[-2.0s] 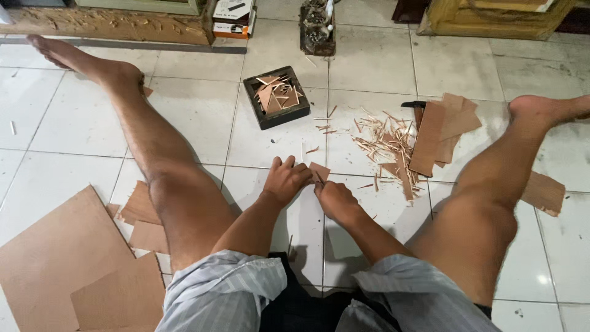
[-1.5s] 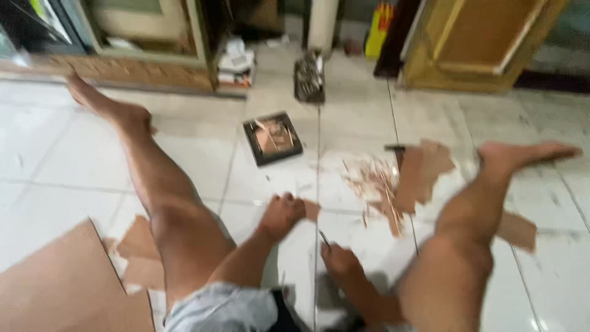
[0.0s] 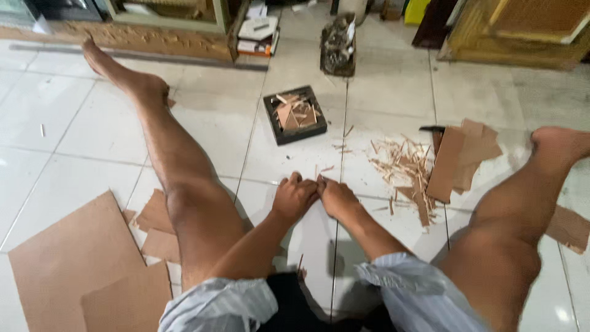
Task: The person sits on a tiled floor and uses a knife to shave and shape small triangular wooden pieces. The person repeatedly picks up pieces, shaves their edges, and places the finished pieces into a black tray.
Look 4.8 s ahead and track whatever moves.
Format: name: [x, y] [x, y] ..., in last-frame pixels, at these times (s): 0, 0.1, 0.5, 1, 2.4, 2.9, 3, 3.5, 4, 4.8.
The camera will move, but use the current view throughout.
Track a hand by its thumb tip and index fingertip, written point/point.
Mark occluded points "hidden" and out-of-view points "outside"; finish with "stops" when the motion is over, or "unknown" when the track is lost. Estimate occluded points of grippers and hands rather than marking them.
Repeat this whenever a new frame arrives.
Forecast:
utility knife with black knob: [322, 183] [322, 183] [335, 206] [354, 200] [344, 203] [330, 197] [330, 198] [329, 198] [329, 200] [347, 217]
small triangular plywood piece: hidden hidden [325, 189] [327, 181] [325, 203] [326, 193] [326, 193] [327, 194] [326, 196] [327, 201]
left hand: [318, 194]/[313, 193] [318, 194]/[314, 193] [319, 197]/[313, 194] [324, 184]/[325, 174] [312, 208]/[319, 201] [323, 208]/[321, 206] [324, 207]/[321, 205] [323, 208]/[320, 206] [323, 209]/[322, 203] [328, 209]/[321, 206]
right hand: [319, 180]/[324, 188] [319, 182]/[324, 186] [333, 207]/[339, 224] [345, 205]/[349, 209] [345, 204]/[343, 210] [332, 207]/[338, 205] [332, 206]/[337, 206] [329, 204]/[335, 208] [332, 205]/[334, 208] [345, 223]/[347, 231]

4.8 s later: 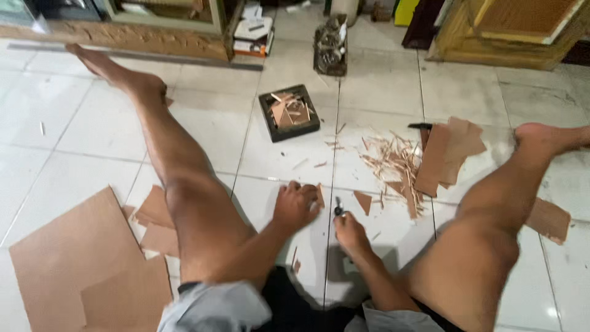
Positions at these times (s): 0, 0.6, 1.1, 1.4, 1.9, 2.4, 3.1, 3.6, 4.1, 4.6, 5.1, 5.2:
utility knife with black knob: [338, 211] [337, 187] [347, 191] [341, 198] [321, 205] [324, 207] [321, 206] [340, 192] [351, 188] [322, 209] stops
small triangular plywood piece: [319, 196] [320, 203] [329, 201] [308, 186] [311, 191] [311, 196] [309, 197] [313, 197] [320, 198] [312, 200] stops
left hand: [319, 203]/[313, 201] [323, 200]/[310, 188] [325, 193]/[322, 187] [307, 186]/[307, 181] [309, 191]/[308, 188] [306, 194]/[303, 192] [304, 198]/[305, 200] [309, 199]/[304, 195] [320, 191]/[312, 203] [308, 193]/[305, 203] stops
right hand: [336, 217]/[339, 225] [325, 186]/[326, 191] [331, 182]/[328, 190] [337, 207]/[339, 211] [327, 214]/[330, 217] [332, 213]/[332, 218] [327, 211]/[327, 218] [333, 196]/[331, 205] [341, 190]/[340, 203] [324, 208]/[330, 222] stops

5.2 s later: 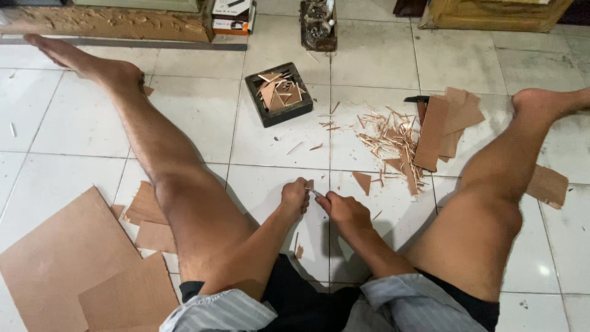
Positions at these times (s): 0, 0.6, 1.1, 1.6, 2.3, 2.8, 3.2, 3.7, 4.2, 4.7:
utility knife with black knob: [318, 195] [320, 181] [330, 178] [320, 196] [324, 199] [322, 198] [319, 190] [330, 181] [309, 112] [370, 160]
small triangular plywood piece: [309, 185] [307, 183] [314, 186] [307, 188] [311, 188] [310, 187] [310, 187] [312, 180] [295, 104] [285, 88]
left hand: [306, 181]/[307, 190] [305, 178]/[307, 190] [314, 178]/[313, 185] [300, 179]/[307, 195] [304, 182]/[309, 192] [305, 183]/[307, 193] [303, 182]/[307, 193] [303, 170]/[309, 189] [267, 155]/[289, 166] [281, 151]/[301, 165]
right hand: [320, 193]/[329, 208] [318, 180]/[326, 196] [320, 184]/[326, 191] [321, 195]/[325, 208] [325, 198]/[332, 211] [322, 196]/[329, 210] [319, 188]/[327, 203] [318, 180]/[322, 193] [297, 110]/[298, 122] [356, 171]/[366, 166]

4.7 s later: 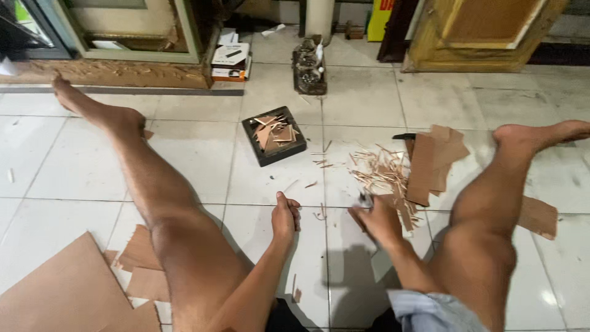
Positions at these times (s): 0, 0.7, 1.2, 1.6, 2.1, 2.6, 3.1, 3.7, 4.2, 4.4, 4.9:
utility knife with black knob: [365, 200] [347, 253] [330, 220] [324, 220] [309, 220] [308, 221] [312, 230] [327, 237] [321, 216] [326, 220] [338, 214]
small triangular plywood piece: hidden [334, 258] [302, 221] [302, 222] [303, 217] [303, 218] [302, 223] [307, 225] [308, 230] [313, 229] [309, 222]
left hand: [278, 193]/[298, 206] [315, 263]/[328, 238] [298, 215]/[300, 220] [298, 222]/[294, 216] [302, 231]/[301, 228] [301, 233]/[301, 229] [299, 228]/[297, 225] [303, 229]/[303, 227] [314, 225]/[304, 214] [312, 223]/[297, 207] [305, 214]/[296, 204]
right hand: [352, 212]/[361, 205] [338, 250]/[348, 261] [331, 222]/[327, 229] [330, 228]/[329, 228] [311, 230]/[316, 230] [314, 227]/[316, 229] [314, 237]/[318, 244] [328, 247]/[331, 253] [312, 225]/[315, 220] [313, 218]/[314, 223] [323, 212]/[326, 219]

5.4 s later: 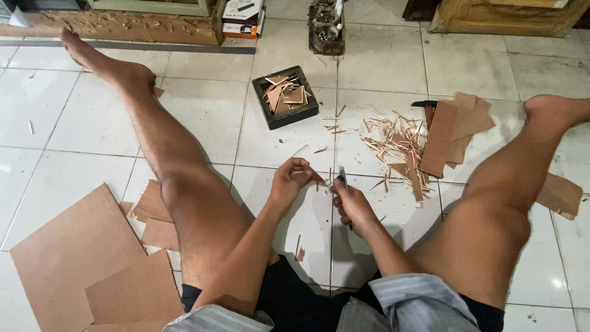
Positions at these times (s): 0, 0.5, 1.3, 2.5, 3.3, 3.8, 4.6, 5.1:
utility knife with black knob: [342, 181] [322, 193] [320, 197] [345, 176] [344, 182] [329, 201] [323, 202] [325, 204]
small triangular plywood piece: [317, 178] [312, 180] [312, 182] [323, 185] [319, 176] [309, 189] stops
left hand: [316, 173]/[313, 163] [309, 179]/[310, 174] [308, 182]/[307, 176] [314, 183]/[310, 181] [297, 168]/[298, 168] [303, 183]/[305, 195] [308, 187]/[305, 194] [309, 188]/[306, 196]
right hand: [335, 179]/[330, 191] [329, 204]/[332, 207] [327, 203]/[330, 211] [332, 173]/[331, 178] [321, 183]/[329, 180] [331, 199]/[330, 210] [328, 204]/[331, 215] [325, 205]/[329, 215]

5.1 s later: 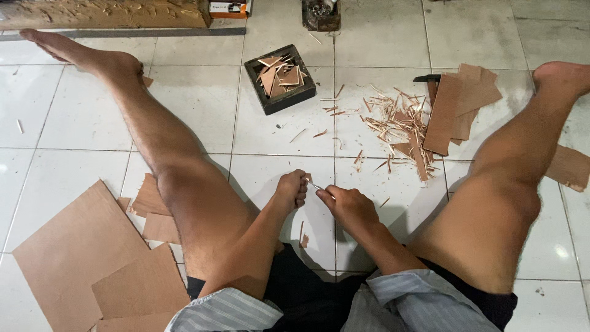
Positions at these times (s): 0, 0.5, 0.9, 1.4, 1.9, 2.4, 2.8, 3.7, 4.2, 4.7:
utility knife with black knob: [321, 189] [320, 190] [324, 188] [321, 188] [320, 190] [317, 189] [314, 184] [313, 179] [339, 170] [332, 175]
small triangular plywood piece: [308, 178] [308, 178] [309, 177] [307, 177] [307, 178] [306, 178] [306, 179] [306, 179] [321, 178] [315, 171]
left hand: [305, 174]/[302, 182] [304, 174]/[301, 181] [304, 172]/[301, 180] [304, 173]/[300, 181] [303, 173]/[298, 181] [305, 173]/[303, 180] [305, 175]/[303, 181] [303, 173]/[305, 181] [324, 169]/[312, 180] [316, 169]/[318, 176]
right hand: [321, 190]/[326, 200] [320, 191]/[326, 201] [325, 188]/[330, 199] [320, 190]/[326, 199] [320, 190]/[323, 201] [315, 187]/[323, 201] [316, 184]/[322, 199] [312, 178]/[319, 196] [327, 168]/[331, 184] [328, 180]/[329, 184]

